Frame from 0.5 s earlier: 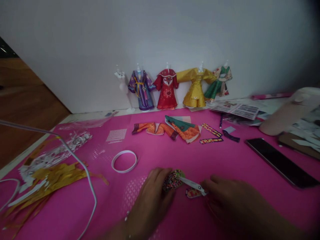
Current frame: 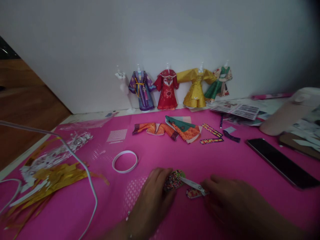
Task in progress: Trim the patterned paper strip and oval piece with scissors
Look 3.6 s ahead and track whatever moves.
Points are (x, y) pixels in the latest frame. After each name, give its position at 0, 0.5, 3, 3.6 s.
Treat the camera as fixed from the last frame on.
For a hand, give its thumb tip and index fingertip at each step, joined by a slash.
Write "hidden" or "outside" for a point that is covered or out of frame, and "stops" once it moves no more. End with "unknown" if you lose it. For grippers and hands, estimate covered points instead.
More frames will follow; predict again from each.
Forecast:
red-handled scissors: (202, 190) (202, 190) (219, 202) (220, 197)
left hand: (172, 188)/(175, 172) (172, 187)/(174, 172) (186, 224)/(199, 211) (191, 227)/(200, 210)
right hand: (216, 197)/(208, 199) (216, 197)/(208, 198) (238, 211)/(224, 208) (239, 209)/(220, 200)

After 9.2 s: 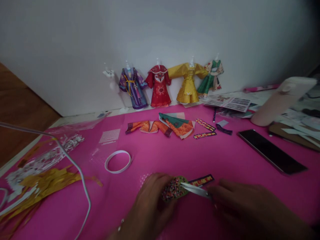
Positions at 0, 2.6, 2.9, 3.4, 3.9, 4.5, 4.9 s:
right hand: (225, 203)/(211, 203) (225, 201)/(210, 196) (225, 204)/(210, 201) (226, 205)/(211, 202) unknown

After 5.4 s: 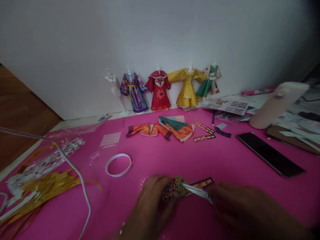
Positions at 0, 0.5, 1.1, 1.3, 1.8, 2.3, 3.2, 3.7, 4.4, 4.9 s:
red-handled scissors: (206, 195) (200, 192) (195, 194) (194, 194) (193, 195) (195, 192) (196, 195) (198, 199) stops
multicolored patterned oval piece: (174, 188) (168, 181) stops
left hand: (172, 196)/(175, 181) (167, 189)/(171, 179) (169, 184)/(173, 183) (167, 183)/(170, 186) (165, 183)/(169, 186) (166, 182)/(171, 186) (167, 184)/(168, 188) (169, 189)/(169, 194) (172, 190)/(170, 197) (171, 191)/(171, 197)
right hand: (226, 208)/(209, 203) (219, 205)/(198, 197) (212, 208)/(193, 201) (209, 208)/(190, 201) (208, 209)/(189, 200) (210, 207)/(193, 198) (213, 202)/(195, 195) (216, 206)/(197, 200) (220, 209)/(198, 204) (221, 209)/(197, 201)

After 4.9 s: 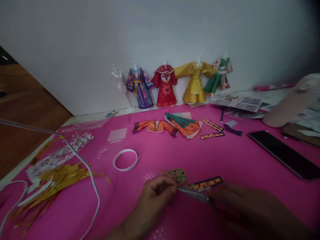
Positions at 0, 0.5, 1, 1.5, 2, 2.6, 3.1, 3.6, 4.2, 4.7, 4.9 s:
red-handled scissors: (206, 199) (210, 195) (226, 192) (222, 193) (222, 193) (222, 193) (222, 193) (218, 182) (214, 187) (210, 197) (210, 199)
left hand: (178, 187)/(178, 193) (178, 186)/(177, 193) (183, 196)/(186, 191) (186, 213)/(189, 193) (185, 213)/(188, 192) (188, 214)/(189, 193) (187, 213)/(190, 193) (186, 197)/(186, 188) (183, 192)/(176, 191) (183, 192)/(177, 193) (183, 191)/(177, 193)
right hand: (231, 209)/(205, 199) (231, 206)/(210, 198) (244, 201)/(233, 203) (242, 203)/(223, 198) (241, 203)/(222, 198) (239, 202)/(222, 197) (241, 203)/(221, 197) (234, 195)/(217, 184) (229, 201)/(212, 193) (232, 206)/(209, 199) (233, 207)/(208, 199)

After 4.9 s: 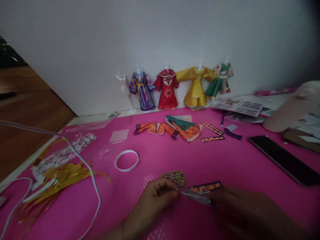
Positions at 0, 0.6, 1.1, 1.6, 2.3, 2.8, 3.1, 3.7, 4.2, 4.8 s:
red-handled scissors: (209, 201) (208, 203) (208, 204) (207, 203) (206, 201) (218, 181) (214, 187) (210, 194) (208, 197) hidden
left hand: (182, 192)/(176, 195) (181, 194)/(177, 197) (180, 195)/(176, 198) (176, 192)/(174, 195) (179, 189)/(174, 195) (173, 178)/(172, 188) (169, 174)/(168, 181) (172, 178)/(174, 182) (179, 193)/(182, 189) (179, 194)/(183, 191)
right hand: (231, 211)/(207, 202) (231, 211)/(212, 210) (233, 212)/(211, 209) (231, 213)/(210, 212) (228, 211)/(205, 204) (229, 193)/(217, 183) (227, 199)/(213, 191) (227, 205)/(209, 197) (229, 209)/(209, 202) unknown

